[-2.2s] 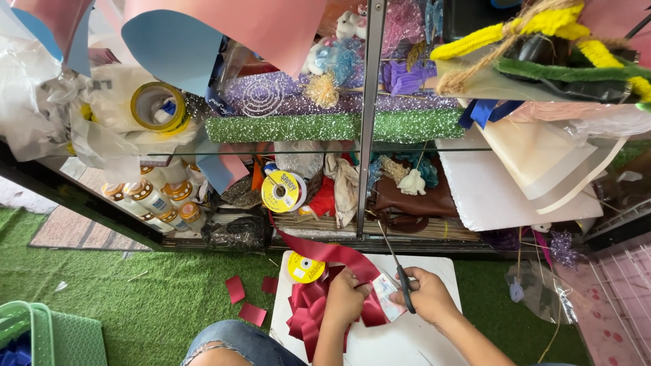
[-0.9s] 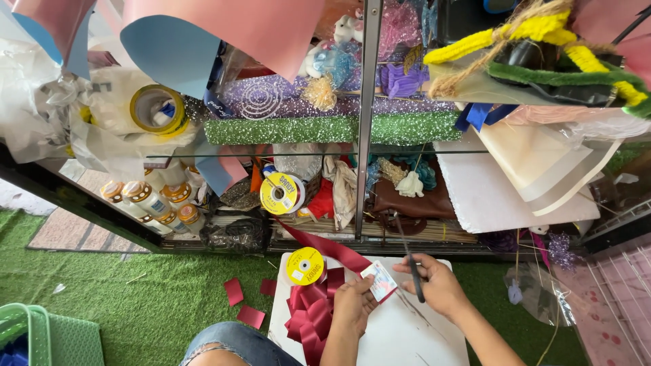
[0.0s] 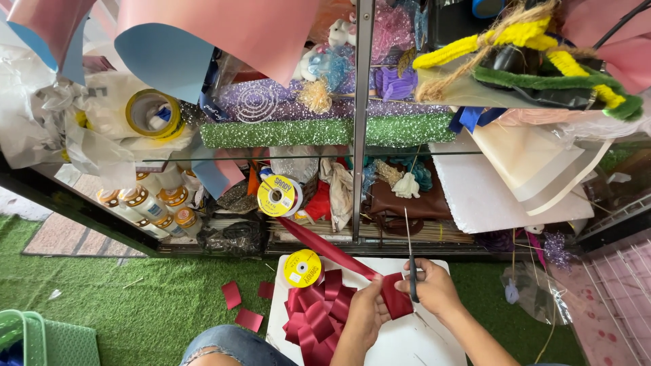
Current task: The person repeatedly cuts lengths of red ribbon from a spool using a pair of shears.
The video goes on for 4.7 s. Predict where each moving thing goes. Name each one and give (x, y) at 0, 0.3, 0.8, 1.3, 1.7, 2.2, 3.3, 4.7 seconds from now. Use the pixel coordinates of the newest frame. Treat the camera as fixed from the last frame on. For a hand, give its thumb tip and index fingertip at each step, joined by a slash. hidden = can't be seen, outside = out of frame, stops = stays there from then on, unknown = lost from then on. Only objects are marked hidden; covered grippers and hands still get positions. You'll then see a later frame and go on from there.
black-handled shears: (412, 266) (404, 270) (397, 270) (404, 270) (401, 274) (403, 273) (403, 273) (427, 290)
small printed card: (396, 296) (392, 294) (392, 296) (382, 290) (383, 294) (382, 293) (376, 293) hidden
long red satin ribbon strip: (336, 254) (333, 253) (339, 260) (335, 261) (335, 266) (334, 265) (328, 267) (322, 255)
left hand: (379, 274)/(395, 283) (392, 292)/(389, 285) (386, 299)/(385, 287) (374, 291)/(373, 291) (377, 286)/(372, 274) (374, 285)/(371, 275) (364, 278)/(365, 271) (356, 276)/(360, 271)
right hand: (396, 285)/(405, 272) (392, 287)/(399, 271) (387, 291)/(392, 272) (388, 287)/(394, 273) (389, 296)/(393, 280) (388, 290)/(394, 280) (391, 292)/(394, 278) (476, 292)/(435, 274)

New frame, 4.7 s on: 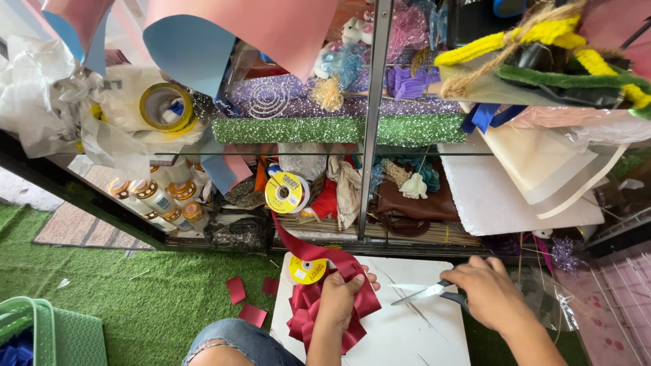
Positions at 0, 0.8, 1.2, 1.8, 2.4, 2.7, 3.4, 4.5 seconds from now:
black-handled shears: (432, 292) (402, 309) (403, 308) (397, 310) (403, 311) (410, 317) (405, 275) (410, 274)
left hand: (362, 275)/(366, 271) (368, 281)/(374, 276) (366, 280)/(373, 276) (364, 279)/(369, 273) (371, 282)/(375, 277) (361, 279)/(366, 273) (359, 297)/(365, 285) (383, 285)/(382, 280)
right hand: (482, 296)/(441, 276) (431, 294)/(401, 296) (432, 288)/(402, 293) (428, 293)/(399, 298) (429, 299)/(400, 302) (430, 323)/(410, 313) (397, 299)/(400, 281) (396, 291)/(402, 279)

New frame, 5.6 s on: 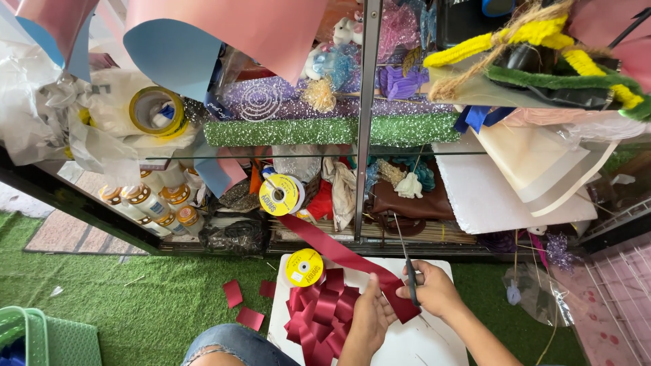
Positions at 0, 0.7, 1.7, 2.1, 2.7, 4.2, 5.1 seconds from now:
black-handled shears: (409, 267) (408, 270) (386, 283) (381, 285) (429, 292) (397, 308) (413, 298)
long red satin ribbon strip: (341, 254) (335, 262) (323, 268) (323, 268) (320, 260) (318, 259) (323, 262)
left hand: (372, 274)/(379, 294) (382, 285)/(379, 283) (370, 277)/(370, 279) (364, 279)/(367, 279) (359, 270)/(364, 264) (358, 276)/(359, 271) (349, 273)/(346, 268)
right hand: (399, 293)/(404, 278) (396, 295)/(401, 277) (374, 310)/(394, 277) (384, 306)/(392, 280) (473, 296)/(434, 279) (427, 293)/(400, 295) (424, 312)/(409, 308)

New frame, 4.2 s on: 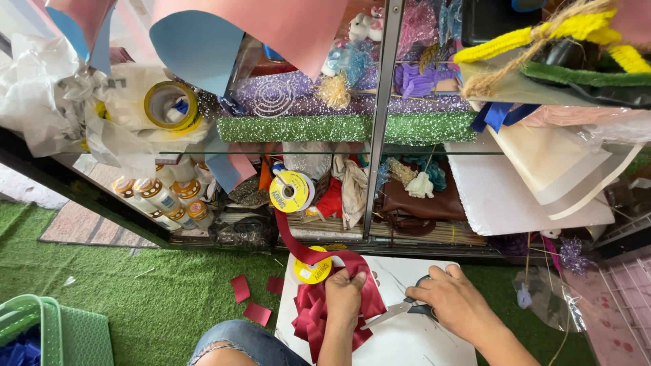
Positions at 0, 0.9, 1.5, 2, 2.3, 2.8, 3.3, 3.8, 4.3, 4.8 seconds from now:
black-handled shears: (405, 307) (422, 297) (414, 273) (423, 268) (418, 269) (413, 278) (420, 266) (416, 265) (413, 268) (399, 277)
long red satin ribbon strip: (325, 255) (331, 259) (346, 243) (350, 250) (344, 254) (341, 253) (345, 254) (342, 266) (336, 267) (334, 265)
left hand: (365, 273)/(367, 269) (357, 271)/(353, 266) (374, 284)/(362, 267) (385, 273)/(387, 306) (397, 287)/(400, 282) (393, 289)/(396, 283) (380, 275)/(399, 286) (396, 284)/(399, 284) (389, 283)/(390, 279) (374, 278)/(375, 278)
right hand: (435, 293)/(408, 293) (433, 312)/(417, 307) (403, 294)/(408, 277) (416, 295)/(417, 277) (407, 290)/(412, 276) (403, 295)/(404, 281) (410, 291)/(413, 275) (404, 286)/(409, 270) (403, 291)/(407, 276) (378, 309)/(402, 277)

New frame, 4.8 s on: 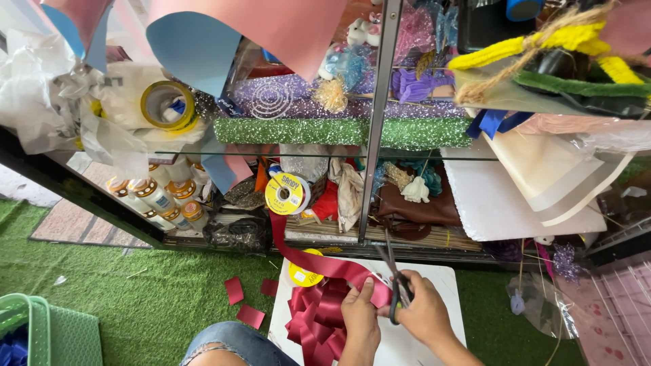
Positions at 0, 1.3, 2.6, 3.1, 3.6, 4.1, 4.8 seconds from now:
black-handled shears: (395, 279) (430, 291) (400, 305) (400, 303) (404, 317) (398, 277) (400, 274)
left hand: (370, 279)/(371, 279) (359, 269)/(360, 268) (364, 275)/(367, 274) (359, 274)/(361, 274) (357, 271)/(360, 270) (374, 277)/(375, 280) (379, 290)/(366, 282)
right hand: (374, 311)/(397, 279) (482, 293)/(438, 278) (441, 295)/(405, 294) (442, 291)/(407, 291) (430, 299)/(409, 310) (391, 297)/(391, 285) (397, 300)/(397, 284)

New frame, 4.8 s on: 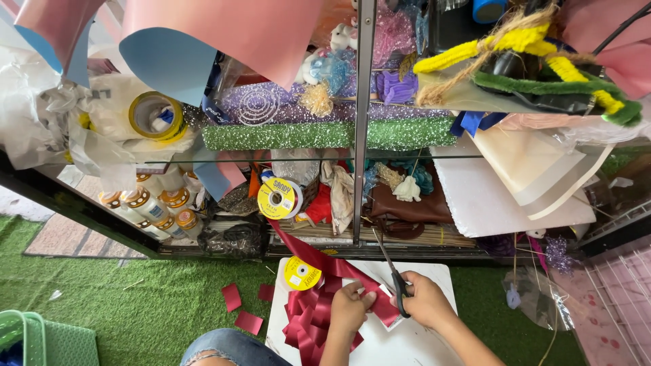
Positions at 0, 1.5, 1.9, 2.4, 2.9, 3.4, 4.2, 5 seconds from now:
black-handled shears: (395, 274) (404, 270) (405, 270) (403, 278) (411, 265) (412, 266) (401, 269) (379, 286)
small printed card: (389, 308) (385, 290) (385, 291) (380, 286) (388, 295) (396, 304) (389, 298) hidden
long red satin ribbon strip: (334, 265) (327, 246) (327, 246) (331, 245) (338, 247) (341, 255) (338, 260) (323, 273)
left hand: (375, 292)/(362, 284) (383, 287)/(384, 282) (383, 287)/(383, 282) (378, 284)/(379, 280) (383, 287)/(385, 288) (393, 290)/(389, 291) (380, 283)/(380, 283) (368, 283)/(368, 283)
right hand: (392, 300)/(393, 285) (394, 285)/(397, 277) (393, 283)/(396, 278) (390, 292)/(393, 276) (394, 291)/(399, 273) (399, 287)/(403, 272) (390, 290)/(395, 278) (385, 309)/(386, 277)

